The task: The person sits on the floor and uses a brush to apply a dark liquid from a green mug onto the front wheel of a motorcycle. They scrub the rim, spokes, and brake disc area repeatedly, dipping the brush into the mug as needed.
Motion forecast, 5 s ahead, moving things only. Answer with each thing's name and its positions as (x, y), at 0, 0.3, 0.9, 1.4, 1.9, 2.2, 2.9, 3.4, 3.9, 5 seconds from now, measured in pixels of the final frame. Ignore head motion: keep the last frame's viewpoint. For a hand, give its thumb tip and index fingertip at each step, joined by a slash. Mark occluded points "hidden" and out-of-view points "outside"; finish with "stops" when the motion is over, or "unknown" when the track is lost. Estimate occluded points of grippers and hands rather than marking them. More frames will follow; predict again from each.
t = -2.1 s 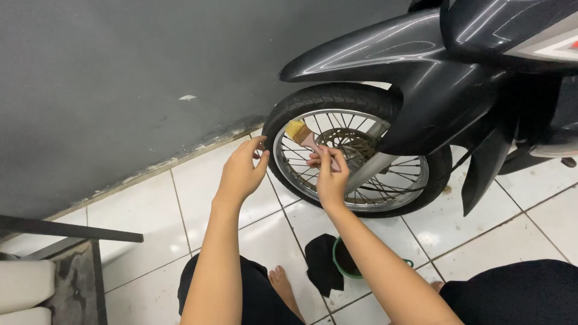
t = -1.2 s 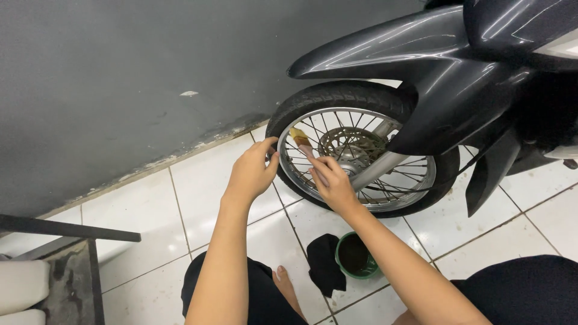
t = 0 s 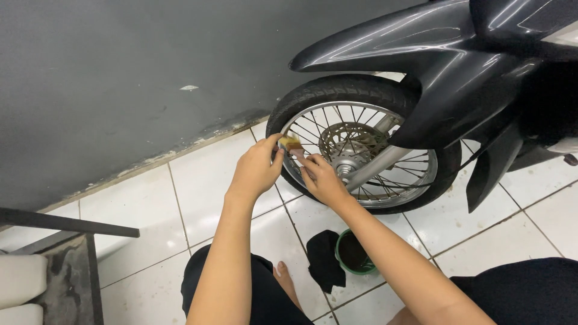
paintbrush with yellow bristles and pale pink handle: (299, 154) (296, 156) (294, 158) (297, 173) (291, 171) (293, 177) (298, 187) (309, 192) (324, 199) (343, 201)
right hand: (302, 168)/(298, 161) (299, 170)/(295, 164) (297, 172)/(293, 168) (298, 182)/(296, 180) (294, 186)/(291, 183) (295, 188)/(293, 185) (299, 202)/(298, 201) (308, 203)/(307, 202) (321, 209)/(322, 211) (338, 211)/(338, 212)

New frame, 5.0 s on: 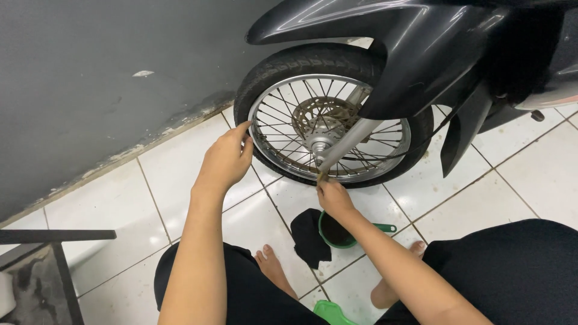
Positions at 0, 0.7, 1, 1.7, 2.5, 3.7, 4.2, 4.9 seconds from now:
paintbrush with yellow bristles and pale pink handle: (322, 179) (357, 178) (362, 175) (366, 175) (365, 174) (362, 179) (364, 177) (377, 168)
left hand: (249, 141)/(251, 124) (269, 139)/(270, 123) (278, 140)/(279, 123) (277, 145)/(280, 128) (270, 148)/(271, 131) (276, 148)/(277, 131) stops
right hand: (318, 189)/(319, 190) (355, 182)/(355, 183) (364, 180)/(362, 178) (361, 176)/(361, 174) (361, 173)/(361, 174) (360, 180)/(361, 180) (361, 179)/(363, 180) (372, 180)/(374, 176)

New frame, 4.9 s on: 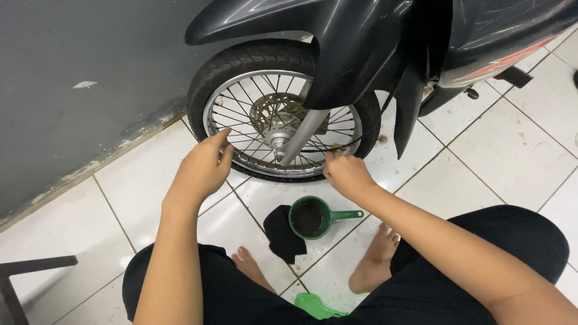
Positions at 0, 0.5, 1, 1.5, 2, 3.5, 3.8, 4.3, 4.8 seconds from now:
paintbrush with yellow bristles and pale pink handle: (335, 156) (346, 161) (338, 154) (318, 172) (286, 183) (246, 114) (268, 109) (269, 108) (251, 112)
left hand: (229, 147)/(229, 131) (230, 148)/(229, 132) (228, 149)/(228, 132) (228, 155)/(229, 137) (219, 154)/(221, 138) (219, 181)/(217, 173) (226, 179)/(224, 171) (229, 176)/(227, 165) (226, 180)/(224, 167)
right hand: (331, 169)/(333, 165) (338, 178)/(338, 174) (330, 169)/(332, 167) (310, 183)/(313, 182) (285, 186)/(287, 185) (249, 134)/(247, 123) (269, 124)/(266, 110) (271, 131)/(267, 120) (251, 135)/(247, 137)

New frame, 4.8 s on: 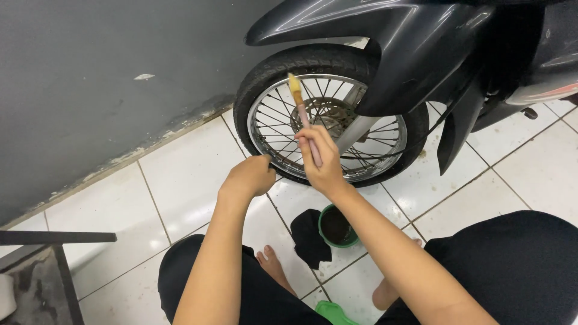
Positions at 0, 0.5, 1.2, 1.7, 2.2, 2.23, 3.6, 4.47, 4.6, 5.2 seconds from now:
paintbrush with yellow bristles and pale pink handle: (303, 114) (337, 103) (347, 108) (353, 117) (316, 111) (315, 111) (268, 123) (261, 136) (266, 150) (265, 156)
right hand: (300, 136)/(295, 138) (333, 121)/(326, 124) (340, 127)/(335, 128) (345, 134)/(339, 131) (308, 127)/(307, 129) (306, 127)/(305, 129) (266, 140)/(268, 145) (261, 155)/(265, 158) (269, 166)/(271, 168) (271, 179)/(271, 176)

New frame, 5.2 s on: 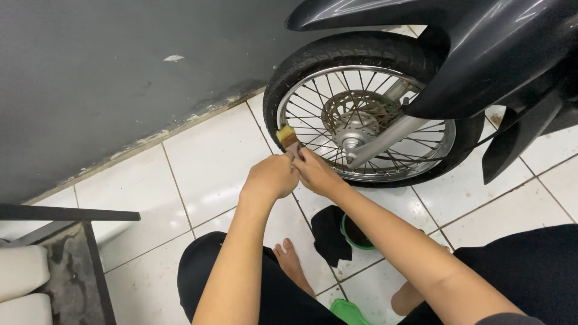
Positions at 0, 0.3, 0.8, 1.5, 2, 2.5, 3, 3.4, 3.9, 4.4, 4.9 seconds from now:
paintbrush with yellow bristles and pale pink handle: (294, 148) (297, 155) (313, 168) (327, 173) (336, 178) (362, 179) (375, 206) (411, 172) (454, 153) (443, 159) (426, 167)
left hand: (291, 172)/(288, 162) (291, 172)/(285, 161) (290, 176)/(288, 163) (292, 177)/(289, 163) (292, 178)/(289, 162) (299, 173)/(297, 158) (301, 175)/(298, 159) (298, 178)/(294, 161) (306, 180)/(301, 163) stops
right hand: (298, 172)/(299, 169) (297, 173)/(299, 173) (313, 184)/(317, 186) (322, 190)/(326, 190) (331, 197)/(335, 197) (361, 200)/(364, 205) (377, 203)/(384, 207) (417, 189)/(406, 164) (451, 166)/(449, 154) (437, 175)/(435, 160) (419, 182)/(419, 170)

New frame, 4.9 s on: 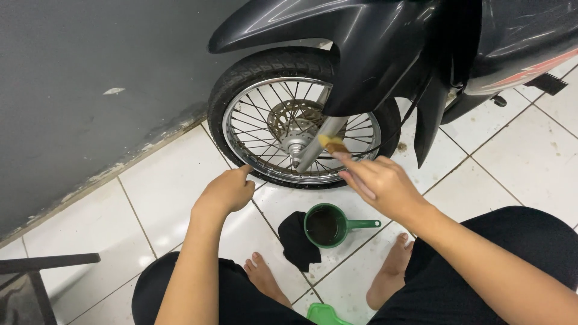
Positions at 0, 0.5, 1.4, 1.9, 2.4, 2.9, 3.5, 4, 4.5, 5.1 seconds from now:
paintbrush with yellow bristles and pale pink handle: (345, 160) (334, 175) (366, 144) (366, 143) (347, 152) (345, 153) (362, 142) (336, 154) (315, 165) (308, 163)
right hand: (342, 174)/(341, 163) (332, 190)/(329, 177) (361, 158)/(359, 138) (362, 154)/(358, 138) (345, 165)/(342, 153) (343, 167)/(344, 160) (360, 154)/(357, 148) (336, 164)/(334, 161) (313, 173)/(309, 169) (302, 177)/(304, 172)

